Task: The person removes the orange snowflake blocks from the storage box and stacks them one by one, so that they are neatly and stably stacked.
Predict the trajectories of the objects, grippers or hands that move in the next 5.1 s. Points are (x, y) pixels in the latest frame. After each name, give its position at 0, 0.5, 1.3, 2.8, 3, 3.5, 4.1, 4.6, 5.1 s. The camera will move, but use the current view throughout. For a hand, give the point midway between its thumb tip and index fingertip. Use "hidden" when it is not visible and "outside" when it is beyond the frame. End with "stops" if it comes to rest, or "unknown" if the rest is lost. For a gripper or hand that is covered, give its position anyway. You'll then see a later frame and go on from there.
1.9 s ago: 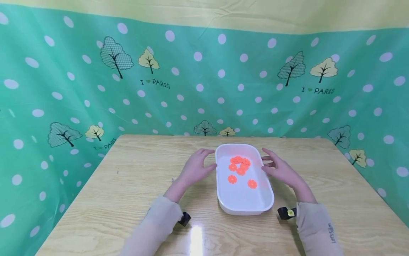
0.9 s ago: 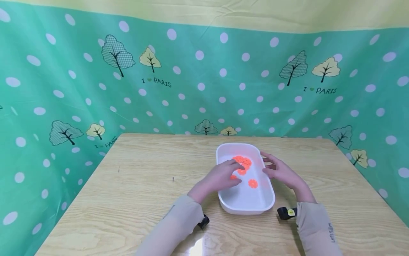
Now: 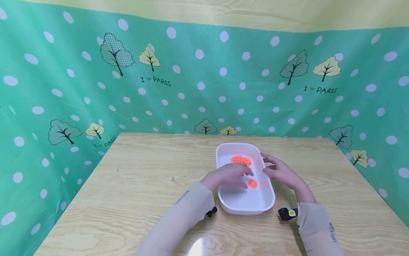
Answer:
orange snowflake block: (253, 183) (253, 183) (252, 184) (250, 186) (250, 186) (249, 186) (247, 186) (243, 178) (237, 169)
left hand: (249, 183) (252, 182) (251, 186) (249, 190) (250, 190) (248, 191) (246, 191) (242, 180) (235, 173)

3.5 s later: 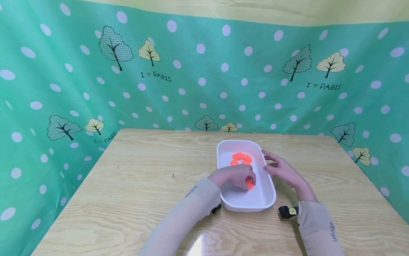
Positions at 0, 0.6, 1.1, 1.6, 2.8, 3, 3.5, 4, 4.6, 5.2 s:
orange snowflake block: (249, 183) (248, 184) (243, 175) (238, 166) (209, 159) (203, 159) (194, 162) (191, 164) stops
left hand: (249, 189) (246, 188) (243, 178) (236, 170) (208, 160) (202, 161) (193, 163) (189, 166) stops

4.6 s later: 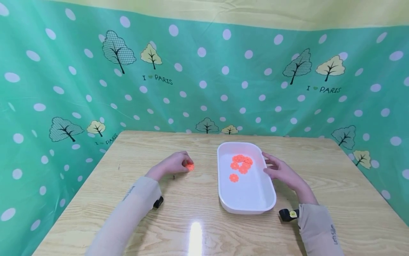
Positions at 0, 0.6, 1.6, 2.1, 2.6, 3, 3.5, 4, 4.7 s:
left hand: (188, 169) (187, 169) (207, 163) (226, 167) (238, 174) (237, 177) (234, 181) stops

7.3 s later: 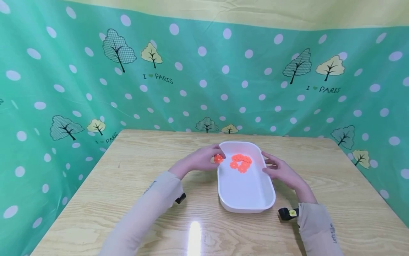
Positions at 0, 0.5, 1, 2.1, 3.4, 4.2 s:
orange snowflake block: (219, 159) (200, 160) (191, 162) (190, 164) hidden hidden
left hand: (219, 163) (201, 163) (192, 165) (190, 168) (205, 163) (232, 164)

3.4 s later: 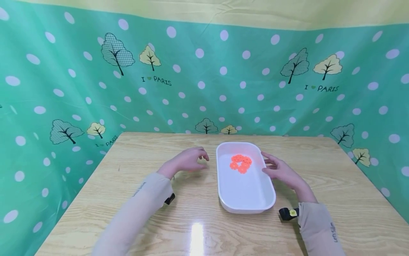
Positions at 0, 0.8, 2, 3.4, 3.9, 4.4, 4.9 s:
orange snowflake block: (242, 170) (242, 170) (242, 169) (241, 172) (241, 170) (244, 166) (242, 162)
left hand: (205, 164) (231, 165) (244, 168) (239, 174) (241, 173) (244, 169) (243, 166)

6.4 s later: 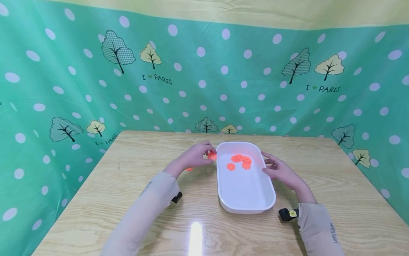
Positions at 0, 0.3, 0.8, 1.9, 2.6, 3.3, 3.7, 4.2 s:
orange snowflake block: (212, 156) (206, 157) (195, 161) (191, 165) (190, 165) (190, 167) (190, 167) hidden
left hand: (212, 158) (206, 160) (195, 164) (189, 167) (189, 167) (200, 159) (212, 157) (227, 163)

